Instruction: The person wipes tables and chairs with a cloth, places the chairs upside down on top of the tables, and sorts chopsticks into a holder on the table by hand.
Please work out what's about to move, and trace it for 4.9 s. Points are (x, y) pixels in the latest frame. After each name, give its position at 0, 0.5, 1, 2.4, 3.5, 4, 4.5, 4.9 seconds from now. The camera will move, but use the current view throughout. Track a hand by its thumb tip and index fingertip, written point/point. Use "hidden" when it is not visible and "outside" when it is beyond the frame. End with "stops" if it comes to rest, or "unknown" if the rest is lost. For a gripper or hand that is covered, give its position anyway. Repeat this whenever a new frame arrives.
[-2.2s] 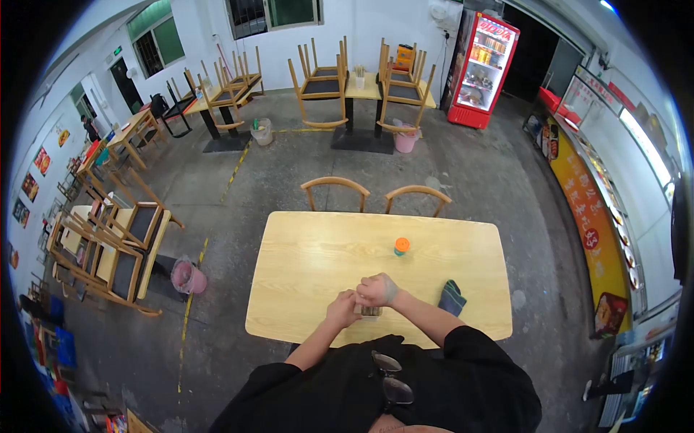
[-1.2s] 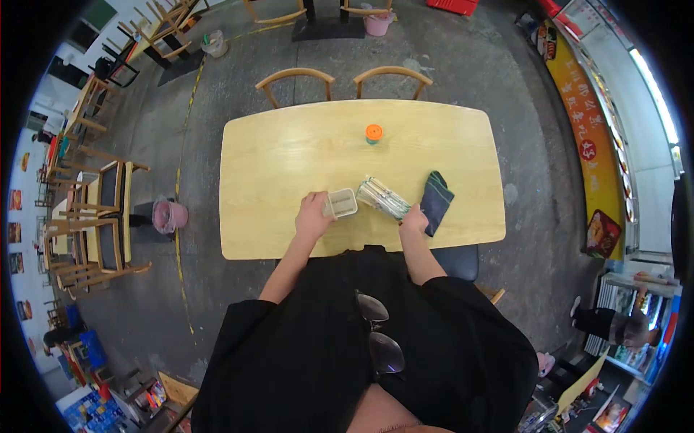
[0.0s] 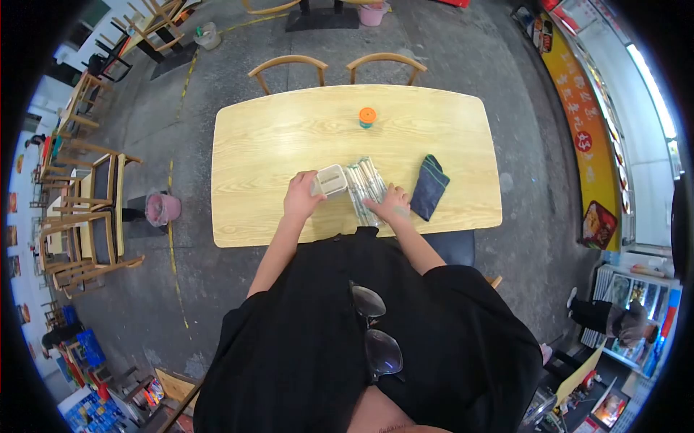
large bundle of wrapped chopsticks: (368, 191) (374, 184) (377, 187) (394, 206) stops
few wrapped chopsticks: hidden hidden hidden (348, 180) (337, 172) (332, 170) (325, 173) (326, 171)
left hand: (324, 198)/(317, 172) (326, 190)/(319, 163) (346, 208)/(342, 193) (351, 190)/(350, 196) (335, 181)/(336, 183) (322, 175)/(325, 167) (309, 168)/(317, 168) (317, 179)/(324, 185)
right hand: (368, 203)/(394, 186) (370, 205)/(388, 190) (368, 200)/(382, 188) (350, 204)/(363, 210) (335, 170)/(346, 172) (329, 166)/(340, 164) (324, 174)/(330, 171) (352, 164)/(356, 159)

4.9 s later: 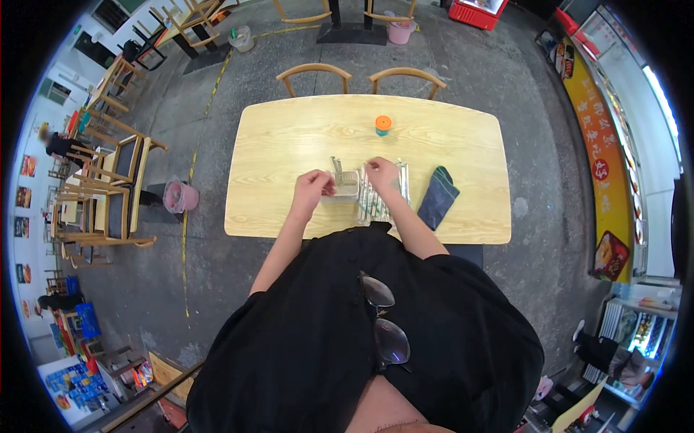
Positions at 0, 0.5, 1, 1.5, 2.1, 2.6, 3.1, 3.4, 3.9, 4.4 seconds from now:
few wrapped chopsticks: hidden hidden (372, 184) (363, 192) (364, 190) (356, 174) (335, 170) (333, 170) hidden hidden
left hand: (327, 174)/(333, 180) (361, 217)/(356, 215) (369, 187)/(374, 193) (361, 200)/(364, 204) (361, 202)/(364, 207) (335, 176)/(344, 175) (314, 172)/(327, 177) (337, 195)/(344, 202) (368, 224)/(362, 215) (378, 209)/(376, 210)
right hand: (364, 166)/(368, 162) (375, 200)/(386, 199) (369, 201)/(378, 207) (359, 216)/(370, 229) (363, 182)/(362, 178) (351, 170)/(356, 166) (332, 178)/(339, 173) (389, 168)/(393, 171) (377, 207)/(384, 207) (387, 202)/(388, 205)

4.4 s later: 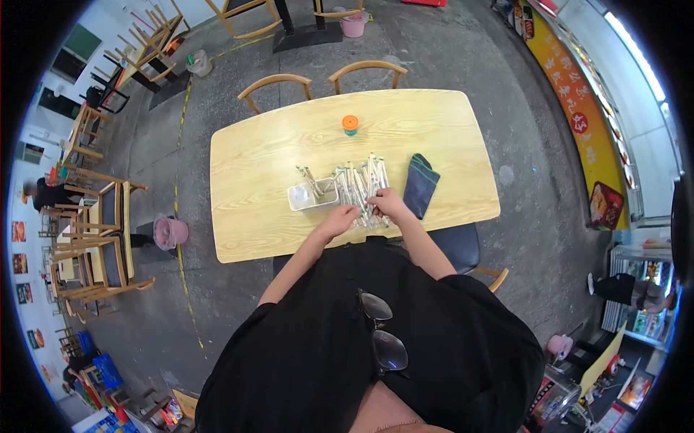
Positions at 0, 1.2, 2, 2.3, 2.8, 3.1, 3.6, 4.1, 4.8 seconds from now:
few wrapped chopsticks: (367, 200) (353, 198) (353, 207) (331, 187) (316, 186) (313, 181) hidden hidden hidden
left hand: (360, 210)/(359, 212) (350, 196)/(357, 197) (363, 218)/(362, 216) (332, 198)/(327, 183) (317, 202)/(317, 195) (317, 200)/(320, 196) (349, 229)/(349, 216) (358, 218)/(355, 209) (357, 205)/(366, 203)
right hand: (368, 202)/(370, 205) (350, 218)/(361, 228) (353, 209)/(348, 206) (339, 177)/(338, 172) (316, 185)/(321, 180) (314, 178)/(320, 175) (353, 210)/(362, 207) (366, 199)/(371, 200) (359, 224)/(363, 232)

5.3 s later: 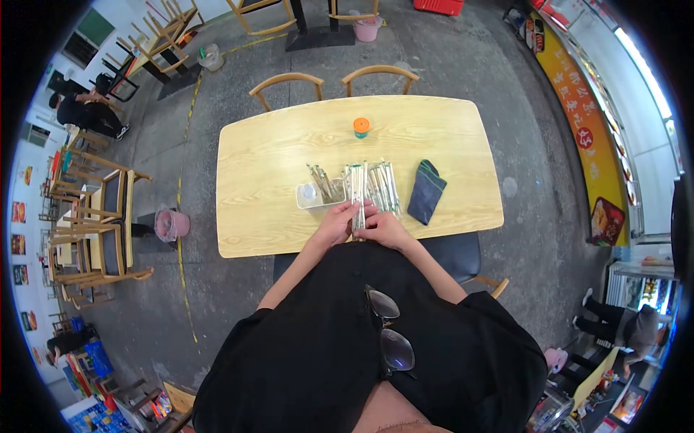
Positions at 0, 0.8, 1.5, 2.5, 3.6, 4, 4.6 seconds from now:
few wrapped chopsticks: (358, 200) (355, 199) (353, 193) (327, 187) hidden hidden hidden
few wrapped chopsticks: hidden hidden hidden hidden (371, 193) (369, 203) (353, 189)
left hand: (357, 203)/(369, 202) (352, 198)/(361, 200) (357, 212)/(354, 203) (335, 215)/(334, 206) (365, 199)/(370, 203) (368, 198)/(376, 201) (365, 191)/(367, 197)
right hand: (356, 235)/(362, 234) (352, 224)/(361, 224) (353, 189)/(354, 189) (351, 184)/(358, 184) (372, 212)/(375, 215) (367, 231)/(370, 239) (356, 231)/(363, 233)

